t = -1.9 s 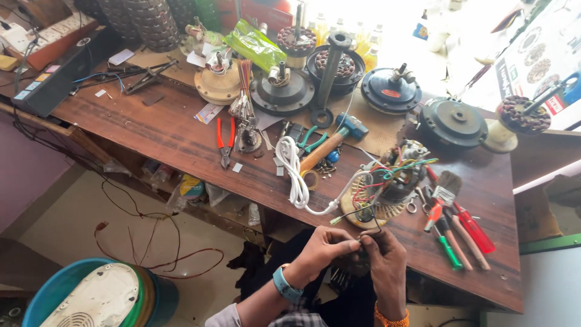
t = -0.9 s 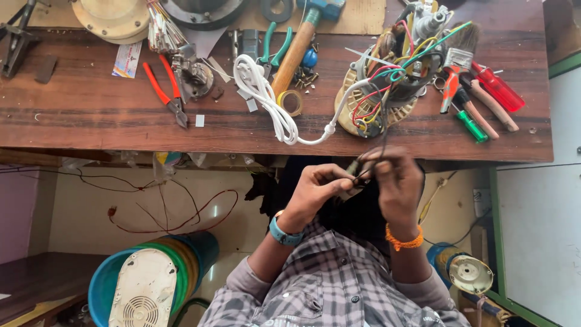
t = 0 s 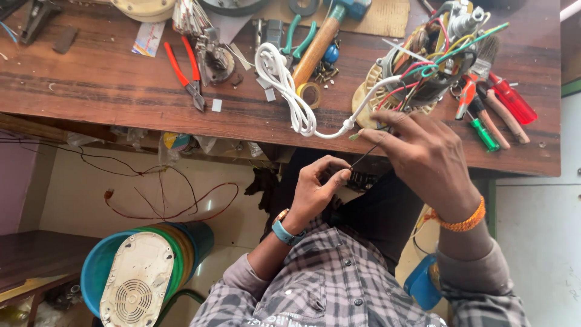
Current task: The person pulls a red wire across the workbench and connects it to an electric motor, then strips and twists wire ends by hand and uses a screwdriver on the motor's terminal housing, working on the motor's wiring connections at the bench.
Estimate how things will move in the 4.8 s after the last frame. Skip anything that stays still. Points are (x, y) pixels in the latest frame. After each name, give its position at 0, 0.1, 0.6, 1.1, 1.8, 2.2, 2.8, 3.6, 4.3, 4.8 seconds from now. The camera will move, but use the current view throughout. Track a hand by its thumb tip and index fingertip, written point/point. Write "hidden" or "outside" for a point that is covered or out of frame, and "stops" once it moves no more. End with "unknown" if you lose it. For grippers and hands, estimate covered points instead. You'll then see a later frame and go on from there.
short black wire with pale connector: (365, 134) (369, 138) (481, 124) (448, 124) (397, 132) (371, 125) (385, 122) (406, 128) (457, 118) (450, 115)
long black motor lead wire: (365, 155) (363, 154) (330, 110) (356, 112) (403, 115) (375, 153) stops
left hand: (349, 173)/(349, 170) (342, 169)/(344, 165) (281, 118)/(283, 113) (311, 131)/(313, 124) (396, 142)/(396, 125) (365, 127)/(368, 116) (378, 128)/(386, 113) (279, 83)/(280, 80) (232, 114)/(225, 103) (245, 101)/(227, 90)
right hand: (382, 144)/(369, 133) (386, 139)/(376, 131) (491, 137)/(478, 125) (454, 131)/(469, 124) (392, 133)/(402, 124) (373, 132)/(383, 121) (385, 128)/(393, 118) (415, 129)/(420, 119) (462, 126)/(458, 126) (450, 125)/(446, 123)

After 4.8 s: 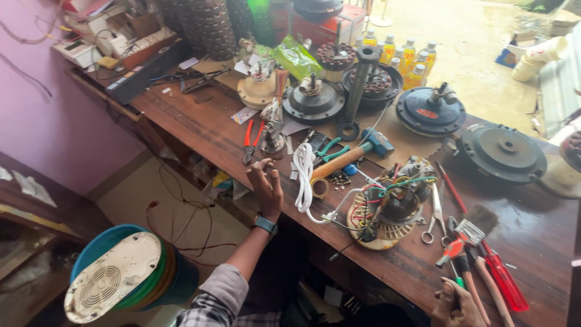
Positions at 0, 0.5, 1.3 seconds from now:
short black wire with pale connector: (452, 275) (449, 276) (454, 262)
left hand: (275, 170)/(269, 160) (292, 166)/(283, 155) (353, 206)/(356, 200)
right hand: (449, 284)/(448, 283) (447, 280)/(447, 277) (451, 269)/(451, 271)

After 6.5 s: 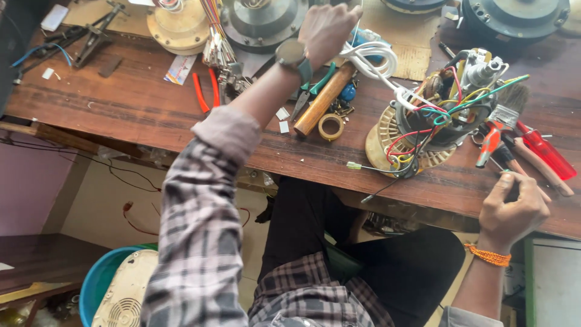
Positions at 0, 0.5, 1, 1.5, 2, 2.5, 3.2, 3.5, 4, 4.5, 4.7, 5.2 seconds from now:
coiled white power cord with plug: (367, 55) (349, 50) stops
yellow tape roll: (330, 126) (330, 126) (330, 126) (330, 126) (335, 134) (287, 66) (286, 73) stops
blue-headed hammer with wooden handle: (327, 96) (335, 87) (341, 68) (337, 73) (319, 88) (319, 88) (335, 77) (335, 71) (338, 68) (325, 82) stops
small round blue knob: (348, 92) (348, 92) (348, 92) (348, 92) (348, 92) (348, 92) (348, 92) (348, 92) (348, 92) (348, 92) (348, 92) (348, 111)
left hand: (361, 27)/(359, 14) (315, 128)/(320, 100) (339, 96)/(355, 80) (334, 110)/(354, 99) (339, 150)/(343, 112) (298, 81)/(281, 29) (341, 90)/(362, 69) (345, 87)/(368, 73) (347, 80)/(369, 68) (334, 109)/(338, 97) (315, 122)/(318, 109) (332, 121)/(344, 114)

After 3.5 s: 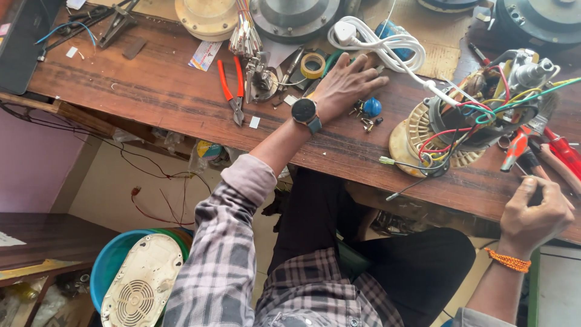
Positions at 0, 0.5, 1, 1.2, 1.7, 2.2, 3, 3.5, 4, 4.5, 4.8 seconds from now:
blue-headed hammer with wooden handle: (361, 65) (365, 63) (348, 79) stops
small round blue knob: (372, 107) (372, 107) (372, 107) (372, 107) (381, 106) (394, 99) (391, 91) stops
left hand: (369, 83)/(394, 70) (372, 76)/(396, 65) (359, 104)/(363, 92) (338, 116)/(342, 103) (355, 117)/(367, 109) (379, 97)/(387, 89) (314, 137)/(315, 131) (306, 131)/(303, 128) stops

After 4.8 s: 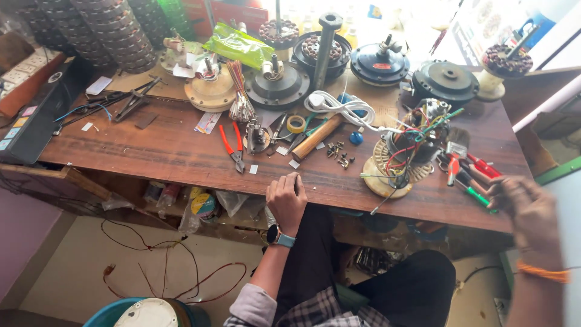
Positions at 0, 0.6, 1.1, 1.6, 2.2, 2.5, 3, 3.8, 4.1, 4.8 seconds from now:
left hand: (298, 175)/(296, 173) (297, 181)/(296, 178) (297, 186)/(296, 182) (297, 186)/(296, 183) (296, 188)/(296, 184) (296, 186)/(296, 183) (356, 138)/(358, 129) (396, 140)/(399, 131) (398, 134)/(398, 128) (430, 131)/(421, 92)
right hand: (504, 180)/(492, 183) (458, 226)/(450, 225) (380, 227)/(374, 228) (335, 256)/(332, 254) (336, 257)/(333, 256) (338, 257)/(334, 255) (440, 263)/(431, 256) (381, 275)/(373, 272) (358, 278)/(352, 276) (381, 284)/(375, 281)

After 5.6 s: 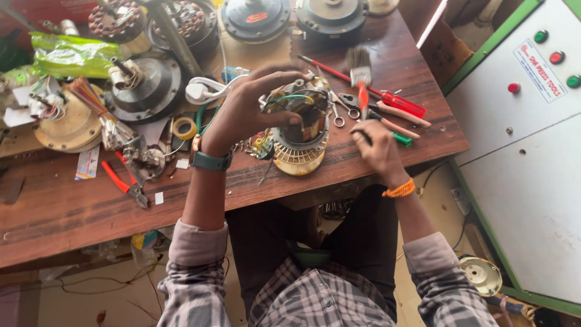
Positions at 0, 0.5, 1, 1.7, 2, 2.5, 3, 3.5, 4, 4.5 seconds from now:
electric motor with cream base and coloured wires: (299, 125) (297, 122) (305, 119) (304, 128) (304, 128) (312, 119) (315, 117) stops
short black wire with pale connector: hidden hidden hidden hidden (372, 193) (341, 145) (341, 142) (340, 138) (340, 135) (347, 126)
paintbrush with orange handle: (361, 78) (354, 64) stops
steel scissors: (338, 105) hidden hidden (399, 201) (417, 162) (350, 129) (340, 134) (348, 135) (353, 142) (359, 131)
left hand: (300, 127)/(303, 74) (285, 130)/(278, 91) (309, 136)/(293, 103) (377, 215)/(386, 204) (345, 192)/(341, 178) (318, 137)/(288, 88) (324, 133)/(297, 96) stops
right hand: (355, 134)/(354, 129) (342, 107)/(345, 92) (339, 91)/(348, 68) (422, 185)/(422, 175) (401, 167)/(397, 157) (347, 133)/(348, 120) (345, 139)/(350, 126) (349, 138)/(355, 129) (351, 136)/(356, 127) (356, 128)/(359, 120)

